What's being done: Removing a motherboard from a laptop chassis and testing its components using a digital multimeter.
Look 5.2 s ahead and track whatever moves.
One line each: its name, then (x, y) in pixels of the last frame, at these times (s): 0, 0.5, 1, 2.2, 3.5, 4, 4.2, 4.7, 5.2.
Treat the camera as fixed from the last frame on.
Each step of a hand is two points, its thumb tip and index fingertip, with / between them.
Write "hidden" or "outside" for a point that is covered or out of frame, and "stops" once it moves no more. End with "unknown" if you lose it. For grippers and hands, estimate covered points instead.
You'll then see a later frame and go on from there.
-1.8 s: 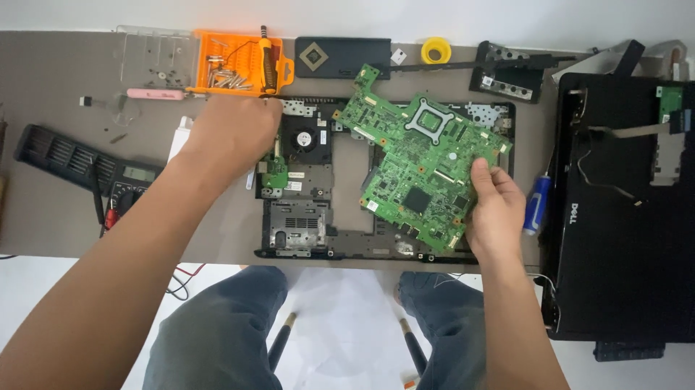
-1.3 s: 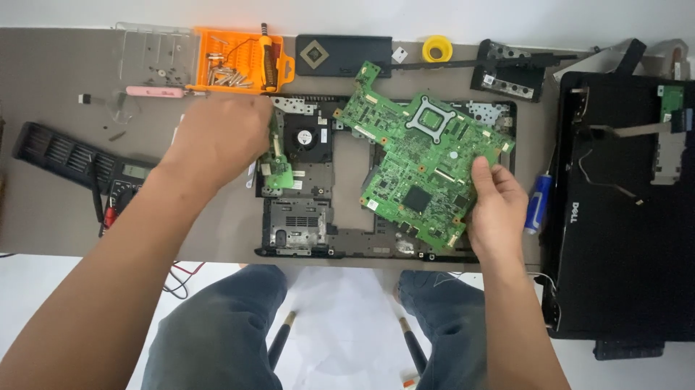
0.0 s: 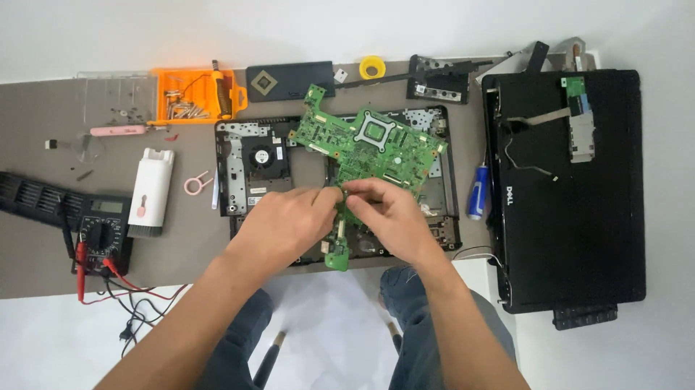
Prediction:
small green USB port board: (338, 234) (350, 227) (342, 222) (303, 247) (291, 233) (288, 239) (287, 242) (231, 193) (204, 207)
slim grey precision screwdriver: hidden hidden (308, 269) (266, 292) (260, 284) (249, 279) (251, 279) (214, 254) (205, 262)
left hand: (333, 208)/(323, 208) (337, 207)/(338, 200) (335, 198)/(328, 198) (305, 220)/(307, 235) (281, 216)/(292, 217) (270, 220)/(276, 229) (275, 208)/(279, 225) (203, 177)/(215, 187) (182, 193)/(184, 196)
right hand: (350, 200)/(345, 186) (353, 192)/(343, 188) (350, 190)/(343, 189) (331, 219)/(317, 220) (238, 116)/(232, 101) (88, 55)/(109, 31) (126, 46)/(109, 31) (436, 187)/(436, 187) (410, 171)/(427, 176)

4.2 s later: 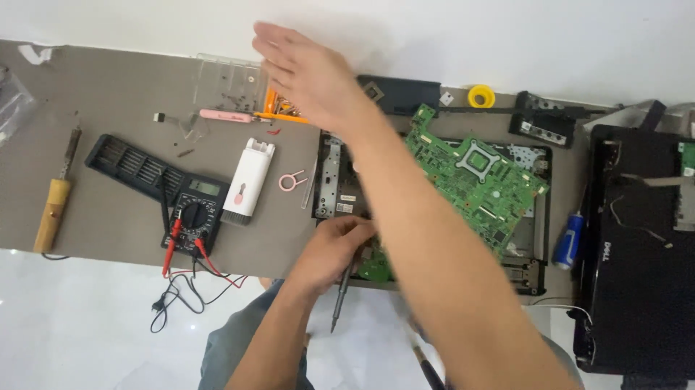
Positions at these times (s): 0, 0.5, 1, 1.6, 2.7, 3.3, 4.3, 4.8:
large green laptop motherboard: (478, 193) (478, 193) (471, 202) (484, 205) (335, 271) (285, 200) (286, 185) (292, 178)
small green USB port board: (375, 258) (320, 196) (281, 202) (287, 204) (273, 225) stops
slim grey precision screwdriver: (342, 290) (309, 258) (286, 262) (293, 276) (190, 320) (178, 311) (183, 309) (185, 300)
left hand: (375, 224)/(375, 241) (314, 181)/(320, 192) (280, 190)/(277, 192) (289, 210)/(283, 214) (231, 258)/(249, 245) (192, 233)/(230, 213) (199, 222)/(234, 226) (197, 215)/(238, 203)
right hand: (280, 45)/(258, 26) (543, 233)/(535, 232) (516, 212)/(523, 218) (544, 207)/(535, 216) (455, 292)/(427, 293) (453, 290)/(431, 303) (439, 284)/(437, 290) (455, 277)/(451, 282)

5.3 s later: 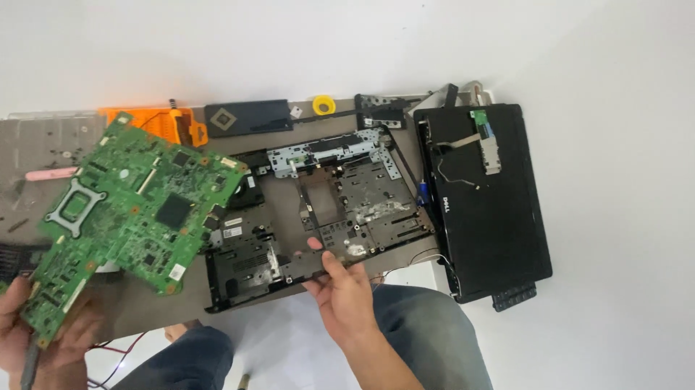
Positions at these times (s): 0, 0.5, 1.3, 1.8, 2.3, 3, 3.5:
large green laptop motherboard: (130, 208) (126, 199) (187, 198) (196, 193) (200, 185) (199, 188) (205, 188)
slim grey precision screwdriver: (31, 366) (30, 348) (72, 340) (92, 309) (98, 296) (101, 298) (89, 293)
black laptop bottom chassis: (313, 217) (319, 235) (493, 245) (502, 228) (488, 210) (474, 204) (471, 205)
black Dell laptop screen lid: (484, 199) (484, 199) (484, 199) (484, 199) (484, 199) (484, 199) (455, 100)
left hand: (26, 277)/(78, 259) (32, 273)/(55, 275) (82, 266)/(101, 254) (100, 251)/(115, 248) (104, 240)/(121, 242) (100, 238)/(120, 248) (104, 239)/(121, 241)
right hand: (326, 253)/(327, 249) (371, 260)/(385, 274) (561, 245)/(542, 257) (556, 221)/(540, 232) (538, 197)/(526, 205) (516, 191)/(527, 186) (465, 87)/(492, 107)

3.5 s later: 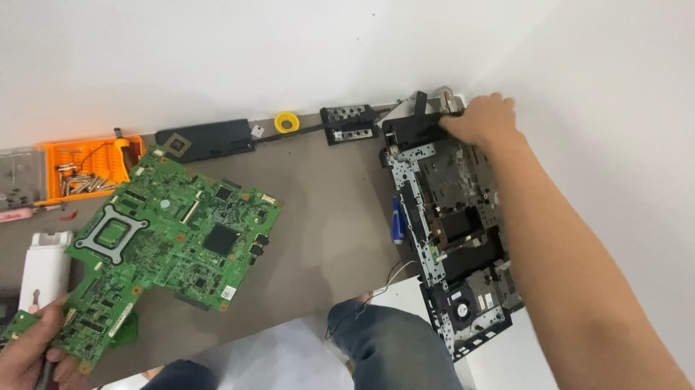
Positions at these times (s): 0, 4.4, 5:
large green laptop motherboard: (174, 238) (170, 252) (179, 295)
slim grey precision screwdriver: (43, 374) hidden outside
black Dell laptop screen lid: (429, 132) (456, 247) (456, 245)
left hand: (59, 311)/(80, 308) (101, 320)/(100, 311) (94, 381)/outside
right hand: (440, 116)/(471, 134) (537, 332)/(502, 307) (345, 372)/(352, 342)

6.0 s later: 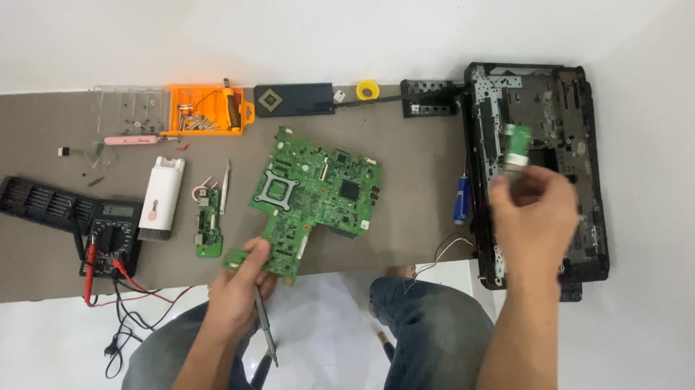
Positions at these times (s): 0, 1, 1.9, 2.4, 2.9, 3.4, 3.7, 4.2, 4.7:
large green laptop motherboard: (313, 195) (286, 183) (348, 202) (339, 198) (341, 195) (332, 193) stops
slim grey precision screwdriver: (265, 323) (257, 333) hidden hidden (305, 317) (304, 297) (248, 239) (250, 224) (253, 210)
silver and green card reader board: (515, 160) (494, 172) stops
left hand: (262, 241)/(258, 263) (246, 237)/(256, 241) (355, 269)/(354, 246) (346, 263)/(346, 239) (348, 261)/(349, 240) (326, 234)/(325, 234) (241, 176)/(238, 186) (258, 184)/(249, 181) (59, 228)/(36, 225)
right hand: (497, 181)/(525, 173) (489, 181)/(518, 173) (398, 175)/(378, 179) (390, 162)/(377, 182) (373, 170)/(384, 173) (372, 168)/(383, 164) (378, 173)/(386, 167) (380, 178)/(381, 173) (386, 177)/(383, 177)

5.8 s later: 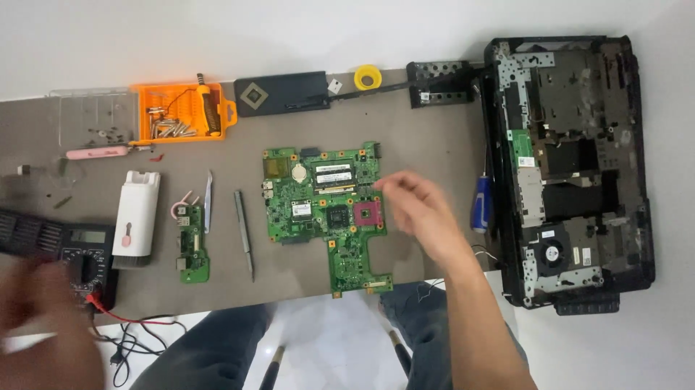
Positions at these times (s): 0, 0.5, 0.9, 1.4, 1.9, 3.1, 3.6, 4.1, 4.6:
red multimeter probe: hidden hidden (359, 181) (406, 183) (409, 194) (381, 151) stops
black multimeter probe: hidden (319, 198) (254, 147) (181, 131) (231, 146) (312, 161) stops
black digital multimeter: (85, 265) (99, 267) stops
left hand: (49, 271)/(39, 257) (324, 199)/(326, 187) (257, 177)/(240, 128) (165, 177)/(163, 139) (168, 178)/(214, 147) (320, 192)/(319, 164) (322, 193)/(322, 165) (324, 194)/(321, 162) (327, 196)/(322, 168)
right hand: (386, 184)/(374, 192) (319, 239)/(304, 224) (357, 196)/(338, 179) (387, 196)/(388, 155) (386, 185)/(396, 179) (360, 160)/(349, 161) (345, 168)/(349, 161) stops

